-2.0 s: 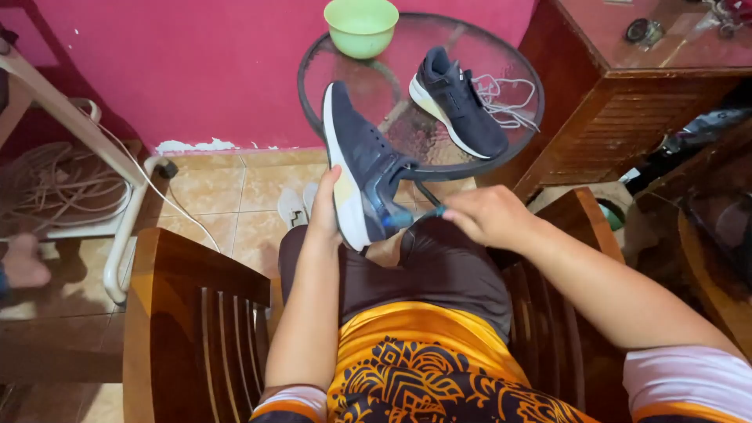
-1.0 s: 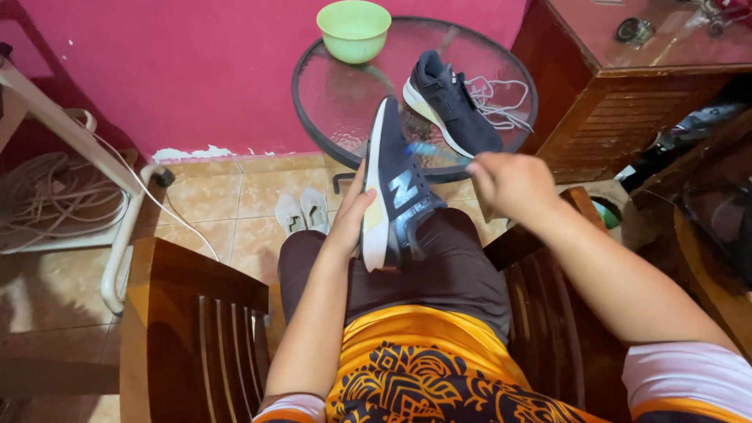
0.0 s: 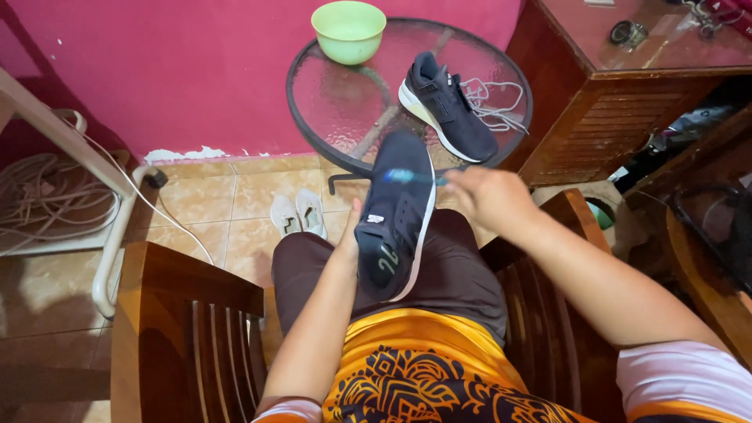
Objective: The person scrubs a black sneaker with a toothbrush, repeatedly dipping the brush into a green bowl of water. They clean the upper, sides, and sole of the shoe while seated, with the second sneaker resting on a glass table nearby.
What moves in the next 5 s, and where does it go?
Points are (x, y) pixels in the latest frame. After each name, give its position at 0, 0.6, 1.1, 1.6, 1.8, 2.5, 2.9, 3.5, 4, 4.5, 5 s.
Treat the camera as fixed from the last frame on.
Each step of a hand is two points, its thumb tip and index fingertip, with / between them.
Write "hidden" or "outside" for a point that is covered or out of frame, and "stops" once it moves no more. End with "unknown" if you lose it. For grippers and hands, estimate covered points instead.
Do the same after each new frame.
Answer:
dark sneaker with white sole: (395, 214) (409, 226) (375, 207) (352, 198) (350, 193) (357, 202) (354, 192) (363, 199) (372, 191) (385, 195) (349, 181)
blue toothbrush: (423, 180) (439, 174) (435, 175) (408, 207) (405, 228) (399, 252) (406, 236) (402, 230) (426, 185) (472, 142) (453, 156)
left hand: (358, 202)/(395, 189) (397, 210)/(399, 185) (358, 205)/(391, 201) (337, 227)/(371, 222) (324, 248)/(359, 241) (314, 263)/(349, 254) (310, 253)/(345, 246) (341, 178)/(370, 179) (373, 178)/(345, 174) (413, 206)/(398, 199) (375, 181)/(336, 200)
right hand: (449, 189)/(445, 179) (469, 190)/(472, 183) (463, 190)/(457, 181) (435, 213)/(426, 202) (428, 228)/(427, 218) (431, 230)/(437, 226) (422, 242)/(422, 235) (428, 231)/(418, 216) (423, 240)/(425, 184) (457, 178)/(455, 175) (476, 177)/(465, 166)

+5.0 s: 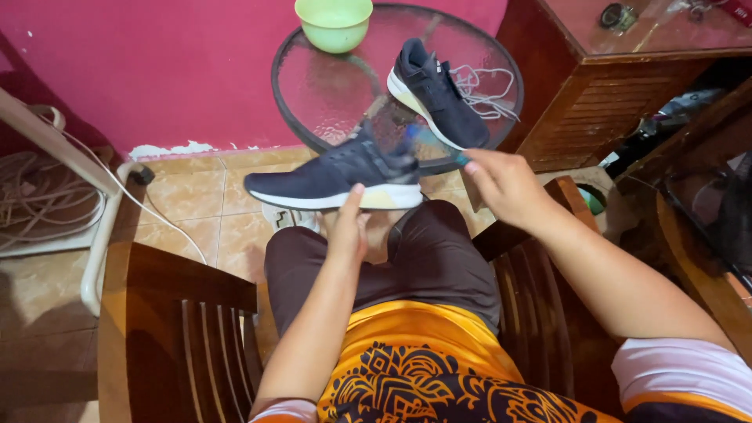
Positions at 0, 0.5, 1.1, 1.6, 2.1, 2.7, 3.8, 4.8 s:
dark sneaker with white sole: (338, 174) (336, 171) (327, 167) (318, 167) (334, 170) (324, 167) (341, 174) (335, 170)
blue toothbrush: (444, 146) (413, 183) (433, 175) (430, 176) (424, 175) (436, 171) (424, 180) (426, 179)
left hand: (365, 174)/(326, 194) (357, 175)/(333, 176) (341, 175)/(336, 176) (330, 176)/(318, 177) (342, 178)/(334, 176) (327, 178)/(333, 181) (346, 184)/(343, 179) (340, 182)/(335, 179)
right hand: (468, 167)/(456, 156) (438, 189)/(431, 177) (464, 180)/(456, 171) (458, 183)/(451, 173) (451, 184)/(444, 172) (463, 178)/(455, 167) (447, 191)/(438, 179) (448, 190)/(436, 182)

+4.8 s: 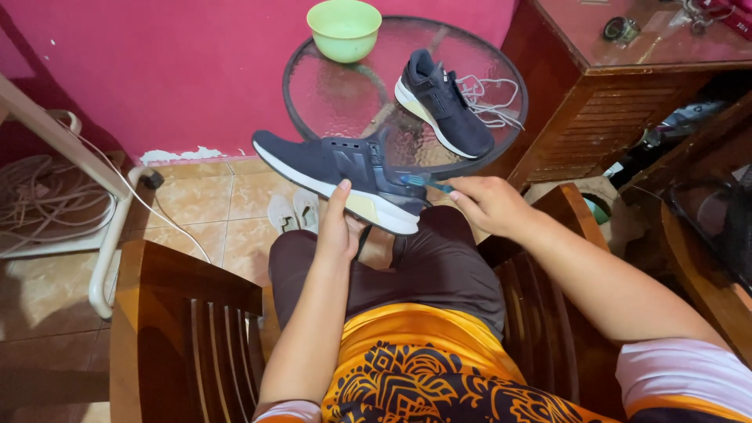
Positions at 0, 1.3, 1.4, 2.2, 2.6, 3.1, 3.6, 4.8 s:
dark sneaker with white sole: (343, 174) (343, 177) (344, 178) (342, 174) (348, 173) (331, 172) (317, 167) (332, 172)
blue toothbrush: (432, 183) (426, 188) (423, 196) (418, 201) (409, 201) (422, 195) (422, 187) (410, 193)
left hand: (348, 185)/(343, 182) (349, 185)/(337, 176) (349, 189)/(338, 180) (352, 183)/(335, 175) (362, 184)/(329, 171) (345, 181)/(315, 175) (335, 176)/(290, 176) (352, 180)/(299, 182)
right hand: (453, 194)/(442, 186) (447, 195)/(439, 185) (446, 201)/(436, 191) (445, 205)/(439, 196) (437, 206)/(434, 196) (447, 200)/(441, 191) (453, 197)/(447, 186) (436, 201)/(427, 192)

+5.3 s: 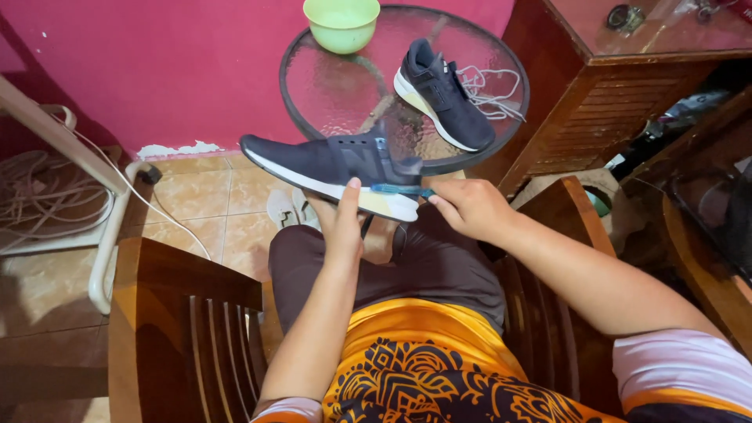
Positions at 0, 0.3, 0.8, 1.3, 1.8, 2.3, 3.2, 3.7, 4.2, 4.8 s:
dark sneaker with white sole: (336, 168) (312, 163) (304, 161) (361, 173) (353, 170) (318, 141) (306, 112) (318, 89) (367, 97) (328, 110)
blue toothbrush: (407, 190) (421, 178) (429, 166) (437, 168) (438, 134) (370, 9) (375, 10) (390, 110) (417, 128) (416, 137)
left hand: (357, 174)/(300, 176) (335, 169)/(276, 172) (324, 166)/(272, 171) (373, 177)/(326, 168) (405, 213)/(390, 194) (352, 167)/(344, 156) (336, 136)/(326, 131) (331, 92)/(304, 109) (379, 109)/(339, 113) (346, 125)/(306, 133)
right hand: (433, 198)/(427, 189) (445, 190)/(440, 178) (454, 178)/(444, 173) (431, 197)/(425, 186) (427, 170)/(430, 167) (404, 6)/(410, 20) (396, 9)/(399, 21) (422, 121)/(411, 114) (453, 144)/(441, 133) (452, 148)/(439, 141)

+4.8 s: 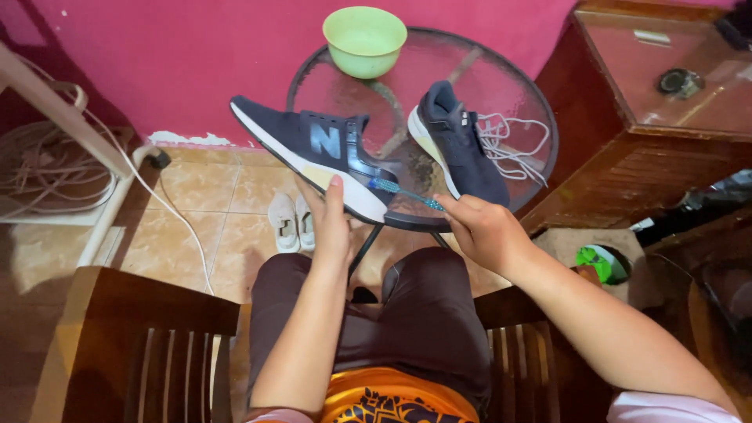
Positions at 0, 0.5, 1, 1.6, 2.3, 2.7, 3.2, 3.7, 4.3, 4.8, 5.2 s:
dark sneaker with white sole: (317, 153) (290, 159) (309, 158) (324, 163) (301, 157) (308, 157) (322, 157) (324, 159) (299, 158) (277, 162) (289, 163)
blue toothbrush: (411, 195) (394, 198) (389, 200) (400, 207) (407, 190) (402, 193) (401, 198) (393, 203) (398, 214) stops
left hand: (332, 174)/(292, 172) (302, 173)/(271, 170) (333, 182)/(299, 175) (353, 195)/(301, 177) (351, 202)/(283, 180) (356, 197)/(291, 170) (362, 215)/(297, 177) (363, 213)/(294, 176) (344, 205)/(275, 178) (345, 202)/(264, 183) (347, 204)/(270, 190)
right hand: (449, 215)/(436, 204) (427, 217)/(411, 203) (422, 218)/(408, 203) (422, 212)/(410, 201) (434, 203)/(424, 198) (426, 204)/(419, 197) (426, 210)/(417, 204) (423, 216)/(417, 209) (428, 221)/(426, 219) (427, 229)/(430, 227) (420, 232)/(426, 235)

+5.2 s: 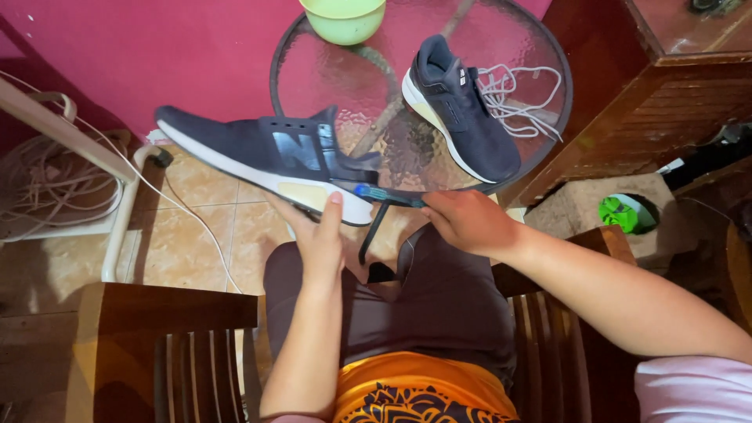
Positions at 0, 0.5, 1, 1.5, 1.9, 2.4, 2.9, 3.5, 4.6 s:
dark sneaker with white sole: (276, 156) (257, 154) (293, 162) (307, 150) (299, 158) (287, 156) (269, 133) (291, 126) (291, 151)
blue toothbrush: (395, 196) (396, 198) (388, 195) (391, 191) (383, 192) (403, 194) (399, 203) (423, 184) (412, 194)
left hand: (344, 193)/(262, 186) (320, 183)/(249, 187) (363, 202)/(283, 191) (375, 198)/(288, 177) (365, 196)/(281, 183) (350, 186)/(277, 177) (329, 172)/(270, 150) (352, 172)/(292, 147) (373, 201)/(289, 182)
right hand: (425, 212)/(433, 214) (424, 214)/(434, 216) (418, 208)/(414, 202) (425, 201)/(432, 202) (415, 202)/(421, 200) (424, 200)/(432, 201) (426, 210)/(424, 200) (443, 190)/(440, 194) (435, 198)/(432, 196)

